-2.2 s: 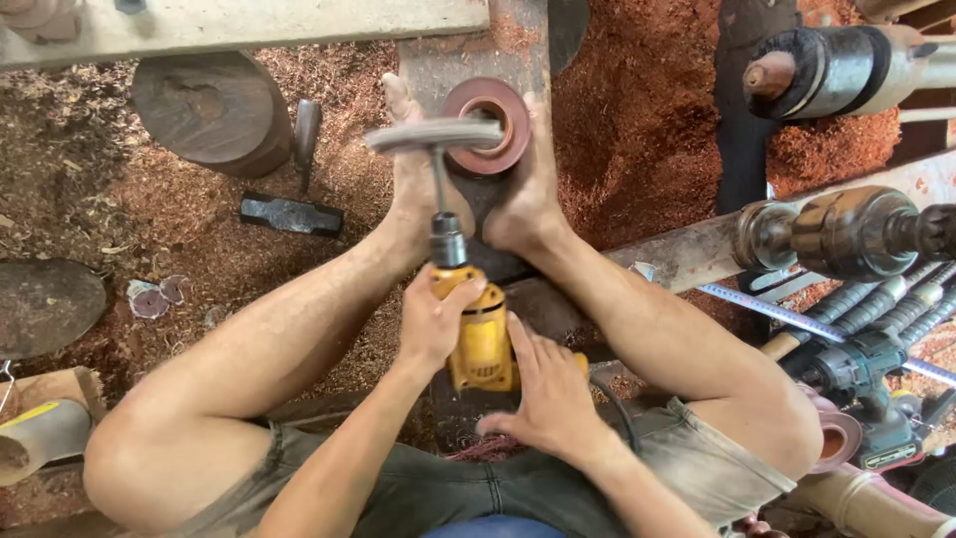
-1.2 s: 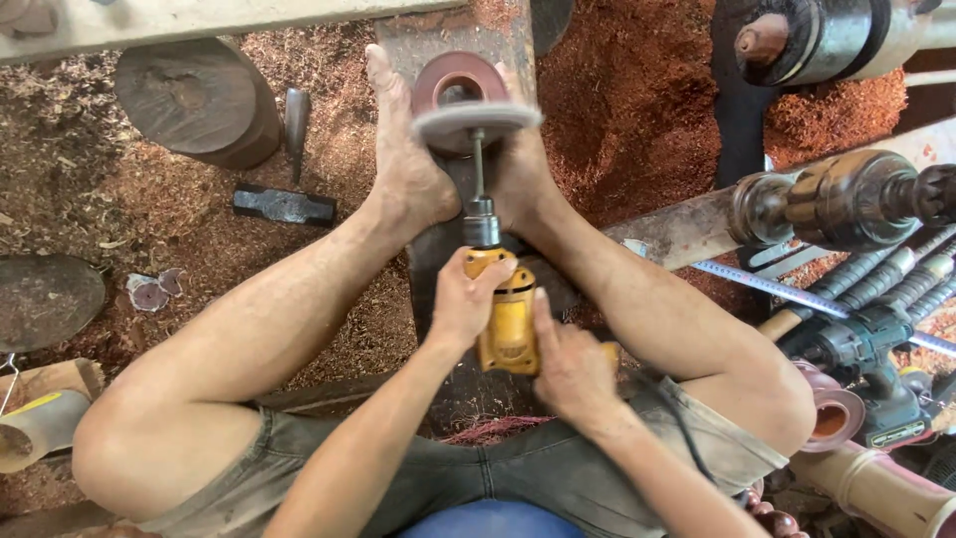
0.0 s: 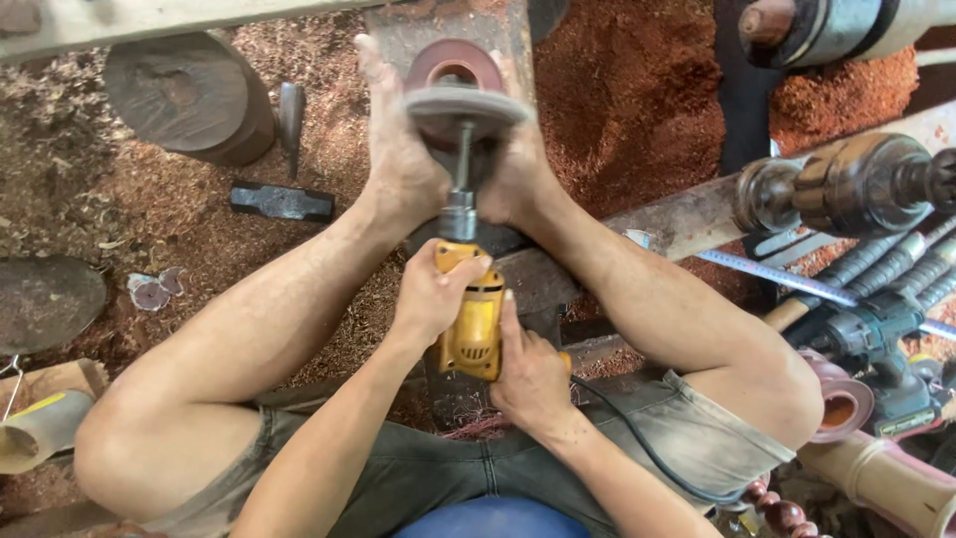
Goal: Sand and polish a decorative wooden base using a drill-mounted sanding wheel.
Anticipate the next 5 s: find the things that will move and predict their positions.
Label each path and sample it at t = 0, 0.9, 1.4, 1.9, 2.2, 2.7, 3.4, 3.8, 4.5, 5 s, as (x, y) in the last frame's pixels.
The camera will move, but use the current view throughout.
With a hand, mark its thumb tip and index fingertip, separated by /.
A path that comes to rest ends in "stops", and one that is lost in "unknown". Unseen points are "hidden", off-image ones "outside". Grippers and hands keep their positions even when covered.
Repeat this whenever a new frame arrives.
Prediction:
yellow electric drill with sanding wheel: (472, 284) (451, 248) (445, 272) (450, 297) (387, 316) (394, 312) (482, 227) (461, 232) (477, 216) (496, 236)
round reddish-brown wooden base: (454, 90) (454, 90) (454, 90) (454, 90) (454, 90) (468, 122) (459, 104) stops
left hand: (483, 263)/(471, 258) (457, 219)/(450, 219) (453, 247)/(445, 242) (457, 275)/(448, 270) (385, 295)/(380, 291) (394, 288)/(387, 279) (494, 193)/(484, 195) (462, 202)/(457, 203) (487, 187)/(479, 187) (507, 206)/(499, 205)
right hand: (505, 372)/(512, 293) (501, 336)/(495, 249) (487, 363)/(492, 279) (482, 392)/(490, 306) (454, 221)/(481, 168) (499, 164)/(480, 143) (520, 337)/(527, 245) (520, 332)/(502, 246) (515, 333)/(519, 238) (532, 354)/(537, 259)

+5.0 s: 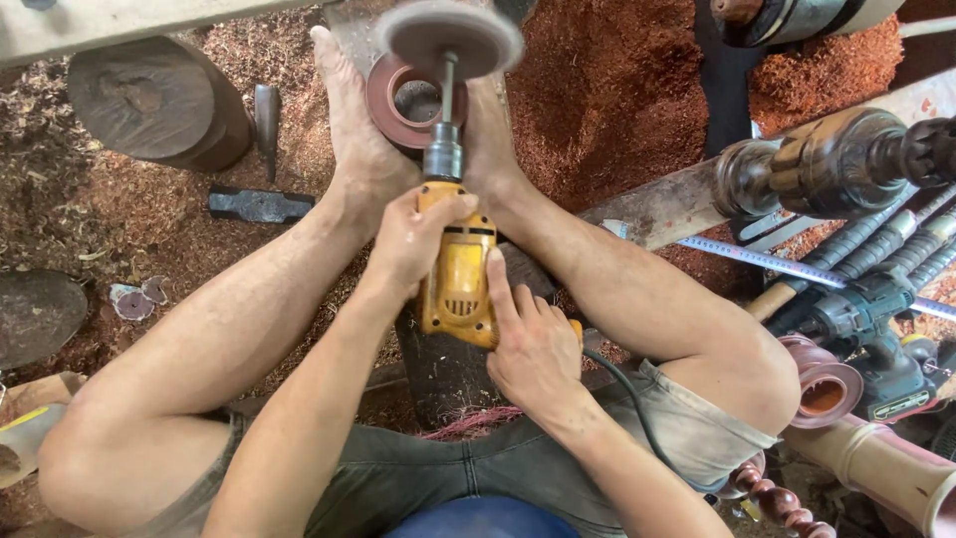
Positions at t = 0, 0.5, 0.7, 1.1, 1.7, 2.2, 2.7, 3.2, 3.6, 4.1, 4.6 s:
yellow electric drill with sanding wheel: (459, 232) (470, 285) (441, 286) (433, 297) (460, 300) (475, 264) (365, 247) (385, 305) (410, 198) (361, 326) (443, 257)
left hand: (467, 200)/(461, 200) (474, 255)/(471, 251) (439, 256)/(438, 253) (432, 265)/(430, 264) (461, 268)/(458, 267) (481, 236)/(474, 235) (374, 219)/(368, 209) (389, 267)/(386, 265) (421, 168)/(414, 166) (356, 297)/(357, 296) (452, 228)/(449, 229)
right hand: (505, 349)/(501, 252) (529, 388)/(511, 297) (506, 386)/(479, 298) (499, 393)/(473, 308) (515, 398)/(499, 309) (530, 362)/(514, 280) (408, 340)/(405, 267) (441, 391)/(425, 317) (457, 308)/(453, 214) (441, 400)/(403, 329) (493, 373)/(481, 273)

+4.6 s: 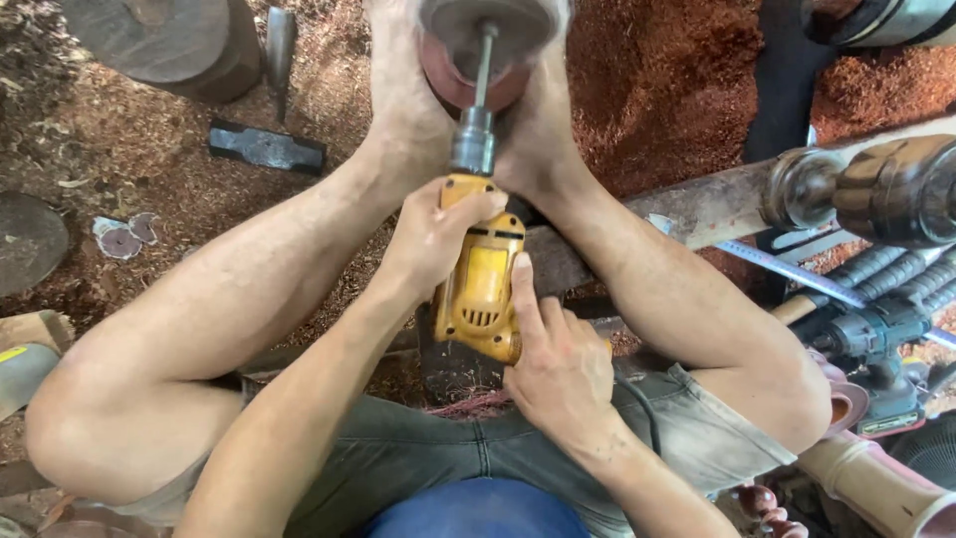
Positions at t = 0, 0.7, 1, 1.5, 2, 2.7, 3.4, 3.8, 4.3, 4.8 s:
yellow electric drill with sanding wheel: (484, 235) (328, 322) (338, 314) (350, 317) (372, 316) (442, 339) (494, 319) (445, 318) (508, 312) (447, 315)
round reddish-brown wooden base: (474, 63) (477, 64) (476, 62) (462, 80) (457, 78) (448, 82) stops
left hand: (498, 204)/(491, 204) (319, 301)/(331, 272) (328, 288)/(333, 262) (345, 283)/(351, 274) (373, 287)/(374, 277) (451, 325)/(457, 303) (505, 303)/(500, 270) (446, 307)/(457, 287) (522, 291)/(515, 262) (440, 300)/(454, 281)
right hand: (521, 363)/(526, 257) (503, 54)/outside (507, 57)/(503, 22) (500, 126)/(497, 106) (473, 120)/(481, 94) (500, 5)/(437, 50) (431, 107)/(476, 17) (500, 9)/(453, 41) (514, 25)/(487, 55) (510, 393)/(491, 311)

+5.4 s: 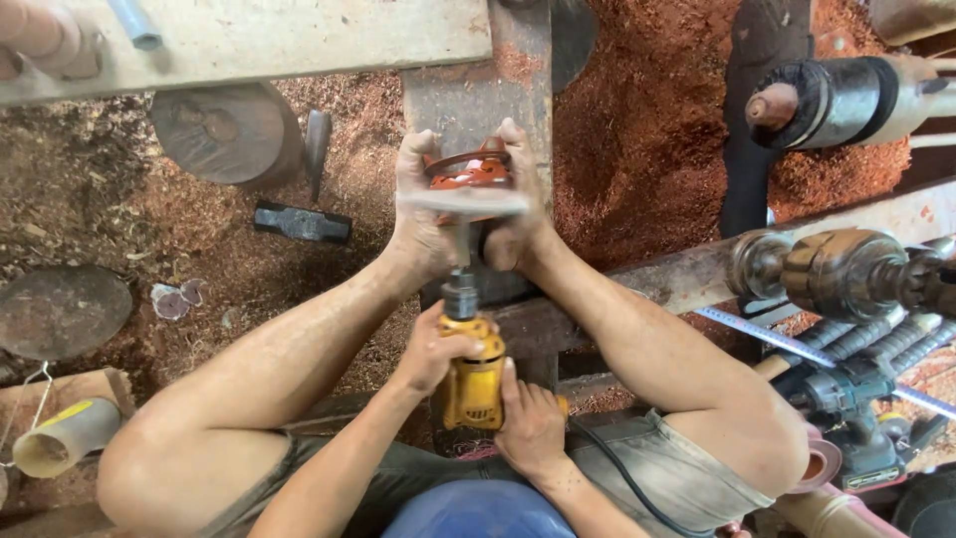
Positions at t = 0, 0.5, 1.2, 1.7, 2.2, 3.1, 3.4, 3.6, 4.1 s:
yellow electric drill with sanding wheel: (475, 359) (498, 341) (487, 334) (447, 353) (506, 335) (503, 318) (504, 312) (481, 317) (479, 311)
left hand: (480, 347)/(481, 317) (507, 319)/(502, 302) (495, 309)/(494, 295) (445, 330)/(447, 321) (521, 317)/(509, 299) (522, 295)/(505, 282) (521, 289)/(506, 275) (496, 292)/(484, 276) (489, 285)/(481, 271)
right hand: (507, 408)/(512, 358) (518, 398)/(534, 344) (518, 395)/(528, 336) (501, 414)/(485, 348) (502, 397)/(541, 343) (505, 388)/(536, 327) (501, 385)/(536, 321) (503, 382)/(520, 316) (500, 367)/(522, 308)

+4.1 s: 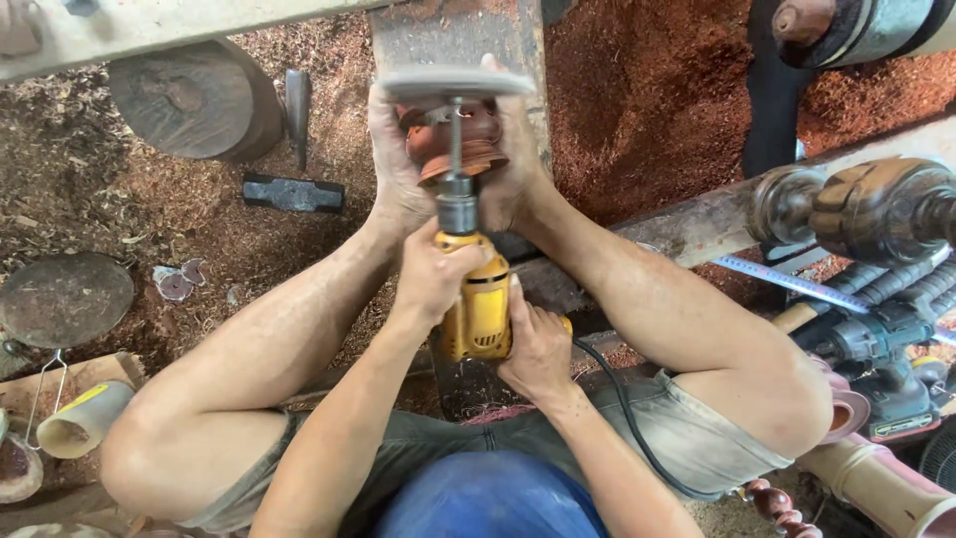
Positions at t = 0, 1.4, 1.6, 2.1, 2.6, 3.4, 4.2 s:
yellow electric drill with sanding wheel: (476, 279) (450, 279) (469, 279) (462, 311) (487, 308) (449, 342) (443, 334)
left hand: (484, 251)/(475, 237) (456, 252)/(449, 242) (476, 249)/(468, 234) (471, 284)/(462, 273) (498, 280)/(488, 266) (448, 313)/(448, 311) (443, 308)/(444, 301)
right hand: (503, 337)/(521, 275) (498, 350)/(495, 275) (507, 342)/(513, 275) (497, 376)/(505, 311) (510, 374)/(527, 307) (519, 414)/(491, 333) (498, 417)/(484, 330)

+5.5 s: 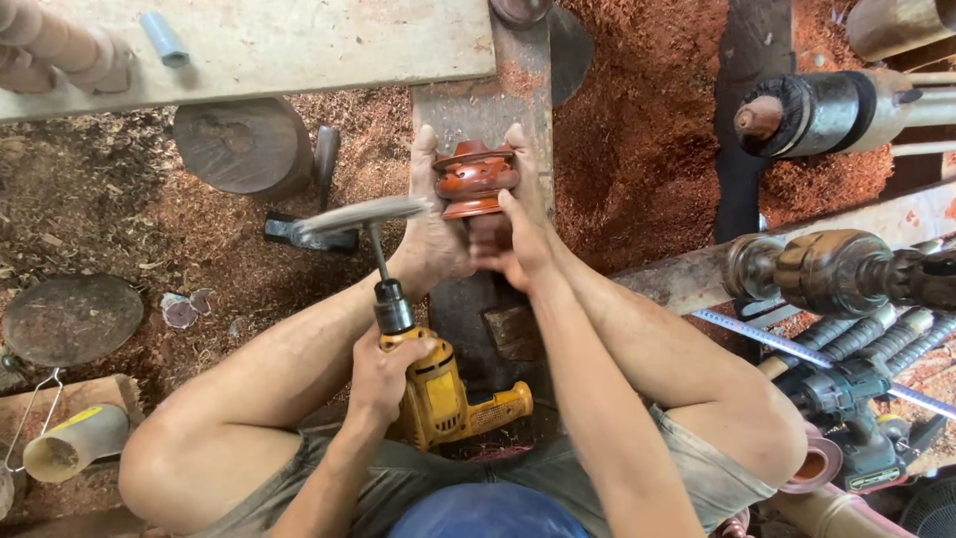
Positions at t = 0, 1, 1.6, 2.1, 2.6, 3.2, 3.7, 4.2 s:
yellow electric drill with sanding wheel: (424, 368) (499, 302) (478, 289) (464, 288) (507, 298) (470, 302) (483, 300) (464, 297)
left hand: (425, 341)/(417, 333) (514, 279)/(502, 268) (490, 261)/(479, 244) (474, 259)/(460, 221) (526, 278)/(513, 267) (476, 277)/(473, 267) (491, 273)/(482, 263) (469, 276)/(467, 267)
right hand: (502, 196)/(496, 180) (503, 373)/(538, 311) (504, 363)/(521, 293) (497, 362)/(504, 288) (495, 360)/(543, 309) (502, 368)/(511, 301) (511, 360)/(525, 299) (497, 341)/(504, 295)

